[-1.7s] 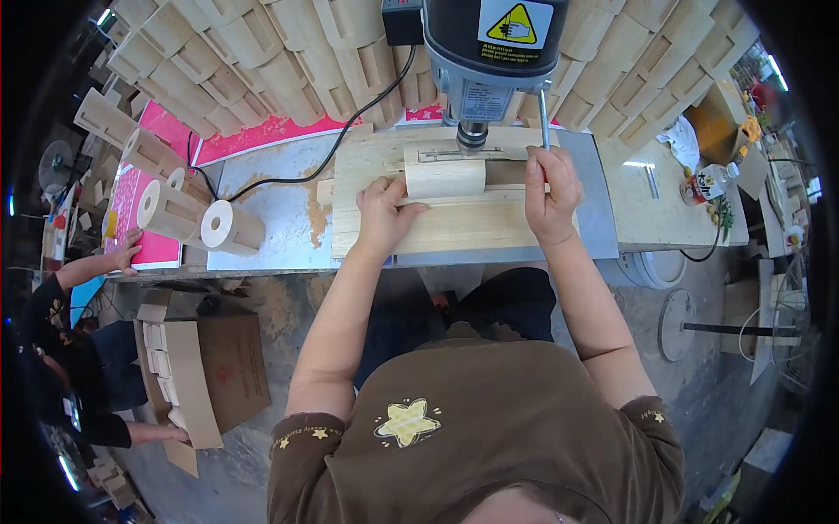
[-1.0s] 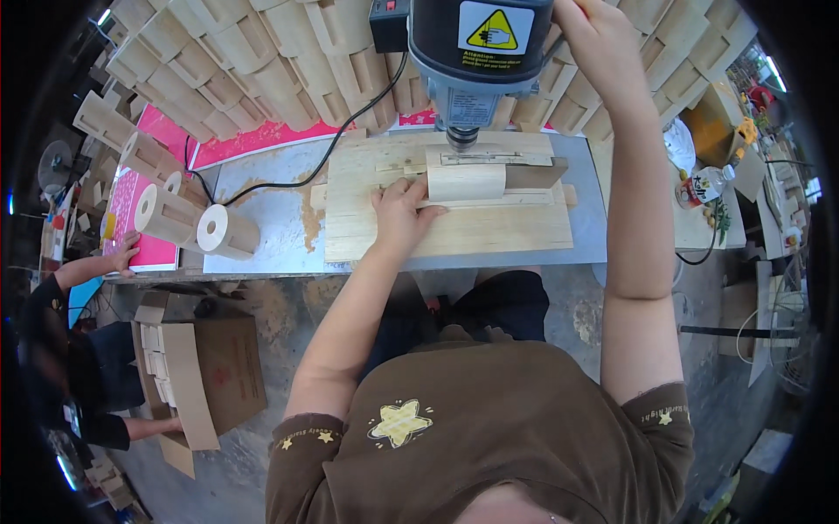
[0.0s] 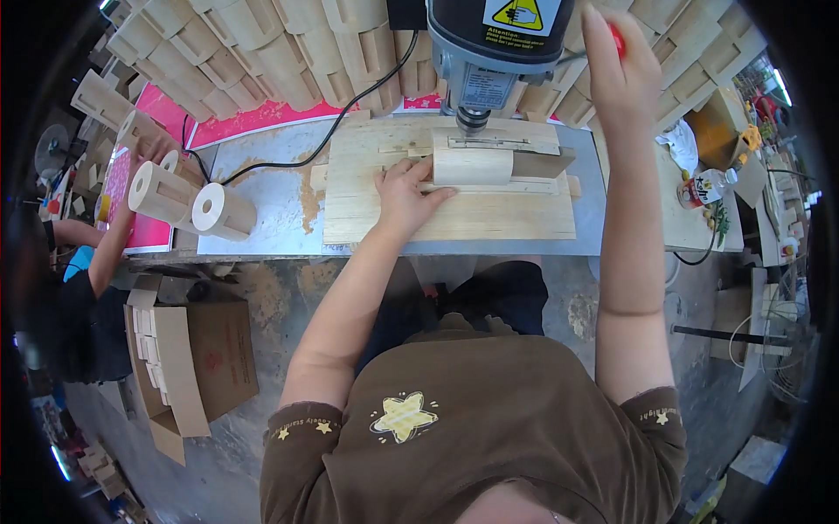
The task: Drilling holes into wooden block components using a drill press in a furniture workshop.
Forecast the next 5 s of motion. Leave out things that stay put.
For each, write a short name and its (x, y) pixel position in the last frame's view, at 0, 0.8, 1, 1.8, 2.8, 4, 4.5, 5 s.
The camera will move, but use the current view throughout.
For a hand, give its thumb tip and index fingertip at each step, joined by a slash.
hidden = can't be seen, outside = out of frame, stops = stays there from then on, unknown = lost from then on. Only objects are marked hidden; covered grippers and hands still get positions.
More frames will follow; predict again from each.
pale slotted wooden cylinder: (472, 159) (393, 200) (353, 214) (455, 201) (451, 159) (445, 161) (479, 159) (480, 159)
wooden drilling jig with guide arm: (507, 169) (491, 203) (473, 220) (488, 211) (485, 169) (480, 170) (512, 169) (511, 169)
drill press feed lever with red knob: (593, 50) (585, 17) (585, 17) hidden (602, 13) (583, 94) (591, 52) (556, 128)
left hand: (452, 195)/(440, 161) (372, 226)/(359, 207) (332, 208)/(331, 218) (437, 235)/(412, 200) (422, 198)/(412, 162) (422, 199)/(411, 166) (451, 197)/(441, 161) (450, 194)/(440, 162)
right hand: (594, 25)/(589, 19) (538, 196)/(538, 174) (527, 209)/(527, 186) (524, 210)/(527, 183) (608, 7)/outside (588, 83)/(584, 80) (599, 13)/(597, 32) (536, 153)/(534, 142)

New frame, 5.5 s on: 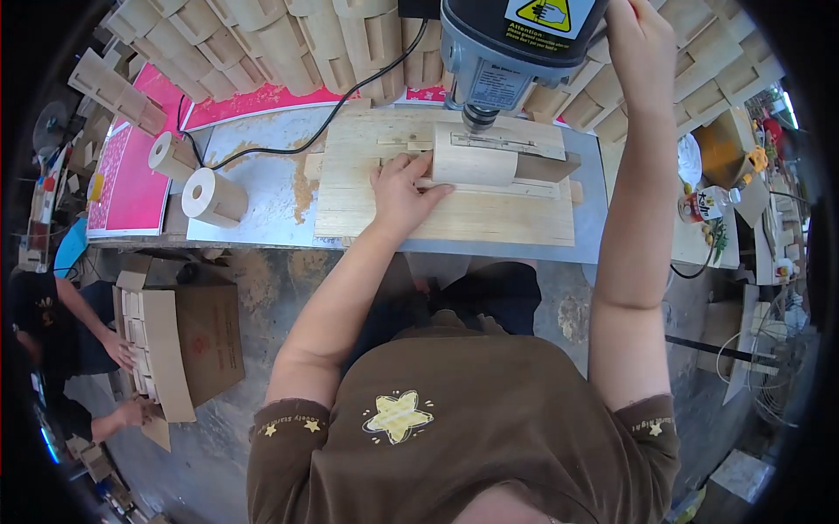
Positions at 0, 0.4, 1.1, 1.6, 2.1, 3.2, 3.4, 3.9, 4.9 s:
pale slotted wooden cylinder: (475, 156) (469, 156) (342, 226) (392, 219) (457, 190) (442, 157) (437, 158) (444, 157) (472, 157)
wooden drilling jig with guide arm: (509, 168) (503, 168) (449, 227) (460, 223) (489, 202) (478, 168) (474, 168) (479, 169) (505, 168)
drill press feed lever with red knob: (602, 33) (602, 11) hidden hidden hidden (611, 17) (585, 91) (557, 127) (569, 108)
left hand: (445, 191)/(432, 156) (445, 188)/(430, 162) (311, 209)/(316, 227) (367, 209)/(365, 221) (431, 247)/(411, 199) (414, 197)/(404, 162) (413, 198)/(404, 162) (414, 198)/(404, 162) (440, 198)/(430, 162)
right hand: outside (532, 145)/(538, 125) (504, 218)/(509, 193) (512, 215)/(516, 190) (524, 204)/(530, 177) outside (613, 79)/(604, 86) (537, 155)/(537, 142) (584, 131)/(576, 131)

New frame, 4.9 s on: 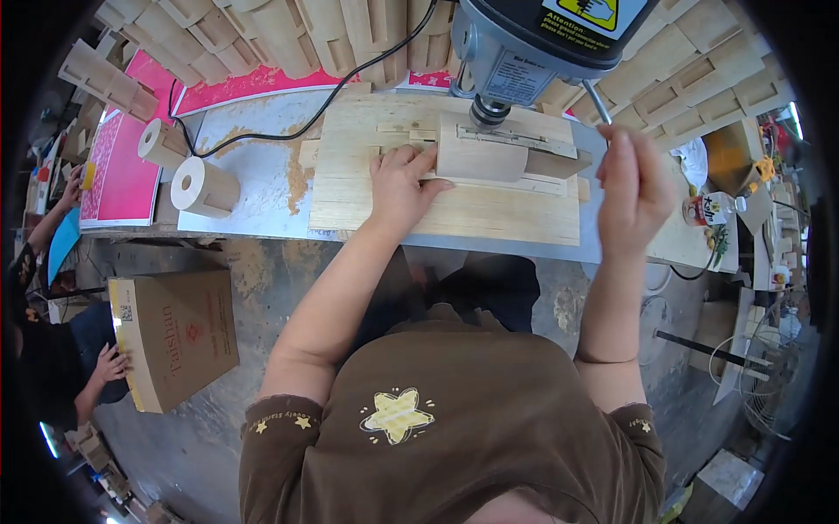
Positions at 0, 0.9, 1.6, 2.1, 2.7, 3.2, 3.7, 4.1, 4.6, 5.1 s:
pale slotted wooden cylinder: (482, 148) (494, 147) (442, 163) (216, 170) (171, 163) (163, 170) stops
tan slotted wooden cylinder: hidden hidden hidden hidden outside outside outside outside (336, 151) (391, 215)
wooden drilling jig with guide arm: (516, 161) (525, 163) (506, 180) (483, 220) (479, 217) (481, 227) (479, 222) (479, 223) (473, 212) (478, 213)
drill press feed lever with red knob: (602, 111) (651, 9) (640, 5) (640, 5) (640, 5) (640, 5) (640, 5) (640, 5) (640, 5) hidden
left hand: (446, 188)/(437, 150) (453, 186)/(443, 149) (413, 193)/(399, 160) (200, 176)/(180, 166) (172, 164)/(149, 153) (160, 66)/(126, 62) outside outside (329, 197)/(298, 119) (361, 250)/(375, 182)
right hand: (611, 135)/(601, 134) outside (540, 184)/(546, 162) (543, 223)/(551, 201) (540, 223)/(545, 198) (534, 232)/(544, 208) (533, 229)/(543, 205) (532, 229)/(544, 205) (532, 215)/(540, 190) (526, 210)/(532, 183)

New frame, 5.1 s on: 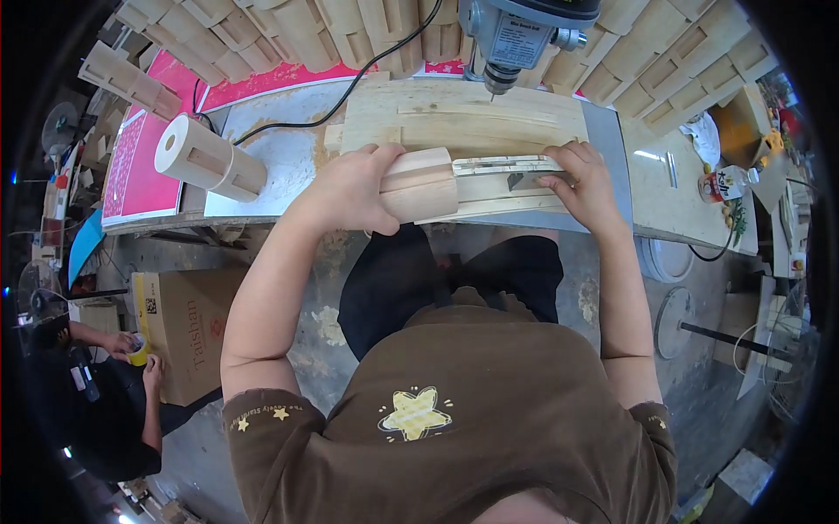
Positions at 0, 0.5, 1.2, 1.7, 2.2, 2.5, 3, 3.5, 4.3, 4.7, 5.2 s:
tan slotted wooden cylinder: (414, 186) (484, 165) (472, 123) (474, 121) (473, 122) (475, 121) (495, 123) (499, 125) (498, 124) (498, 122) (352, 145)
wooden drilling jig with guide arm: (498, 185) (517, 175) (504, 133) (510, 131) (509, 133) (510, 130) (531, 136) (533, 136) (533, 134) (534, 134) (506, 171)
drill press feed lever with red knob: hidden hidden hidden outside (597, 63) (587, 90) outside (600, 59) (623, 19) outside hidden
left hand: (387, 219)/(398, 156) (469, 203)/(441, 132) (445, 164)/(431, 123) (442, 162)/(433, 125) (441, 164)/(432, 127) (442, 163)/(434, 128) (462, 164)/(454, 129) (466, 164)/(457, 129) (466, 164)/(456, 130) (473, 156)/(460, 128) (338, 159)/(332, 156)
right hand: (545, 179)/(547, 153) (549, 179)/(556, 151) (533, 135)/(545, 104) outside (615, 81)/(612, 94) (569, 116)/(566, 109) outside (617, 68)/(612, 73) outside (587, 49)/(584, 32) (555, 162)/(562, 139)

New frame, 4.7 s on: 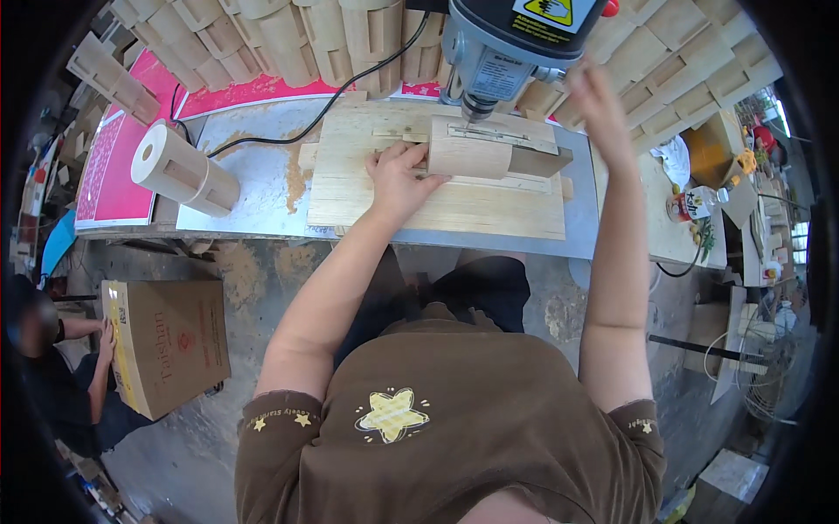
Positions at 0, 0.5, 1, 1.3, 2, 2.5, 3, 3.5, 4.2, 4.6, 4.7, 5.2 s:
tan slotted wooden cylinder: (471, 148) (327, 166) (393, 207) (455, 194) (449, 148) (442, 148) (438, 147) (444, 147) (473, 148) stops
wooden drilling jig with guide arm: (505, 160) (476, 196) (454, 210) (483, 203) (478, 158) (476, 158) (473, 157) (477, 159) (506, 160) stops
drill press feed lever with red knob: (607, 12) hidden hidden hidden hidden (620, 14) (577, 94) (558, 123) (614, 29) (577, 113) (573, 123) (591, 99)
left hand: (444, 181)/(433, 152) (313, 180)/(307, 176) (361, 190)/(360, 214) (404, 187)/(404, 194) (420, 188)/(410, 146) (410, 186)/(402, 151) (411, 187)/(401, 152) (411, 187)/(402, 152) (439, 186)/(433, 149) stops
right hand: (563, 80)/(563, 63) (524, 189)/(532, 167) (500, 203)/(510, 179) (511, 203)/(521, 178) (503, 157)/(512, 131) outside (597, 104)/(592, 106) (540, 146)/(535, 137) outside/(608, 13) (574, 136)/(561, 131) (558, 143)/(548, 138) (605, 97)/(595, 96)

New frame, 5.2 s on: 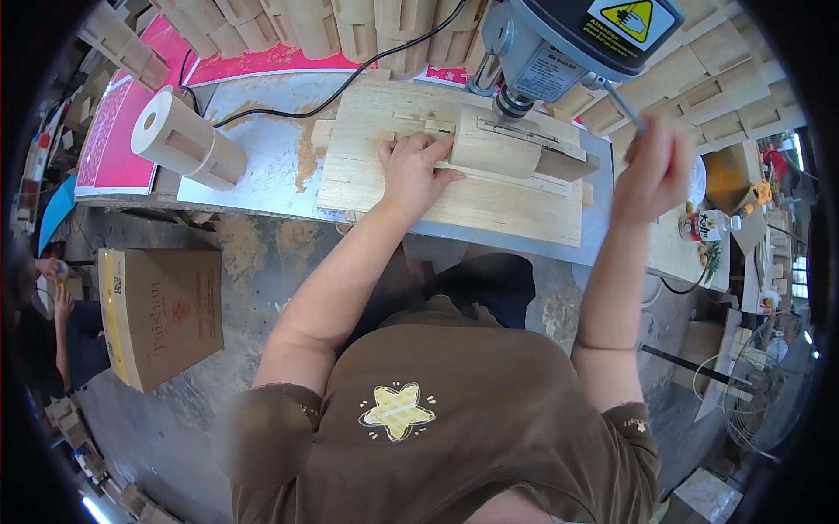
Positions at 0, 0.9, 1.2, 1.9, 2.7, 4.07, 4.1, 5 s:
tan slotted wooden cylinder: (496, 143) (414, 160) (331, 181) (412, 192) (487, 142) (461, 138) (460, 137) (492, 145)
wooden drilling jig with guide arm: (527, 159) (491, 188) (466, 213) (483, 207) (512, 157) (497, 152) (495, 152) (524, 161)
drill press feed lever with red knob: (628, 110) hidden hidden hidden hidden (608, 118) (606, 122) (653, 36)
left hand: (456, 179)/(452, 140) (380, 185)/(374, 158) (301, 172)/(302, 182) (387, 173)/(376, 196) (459, 196)/(440, 143) (427, 176)/(423, 138) (427, 176)/(422, 138) (458, 179)/(455, 143)
right hand: (647, 113)/(636, 110) (542, 188)/(552, 165) (521, 208)/(532, 183) (527, 207)/(539, 181) (537, 169)/(548, 137) (611, 143)/(601, 139) (604, 148)/(595, 142) outside/(650, 10)

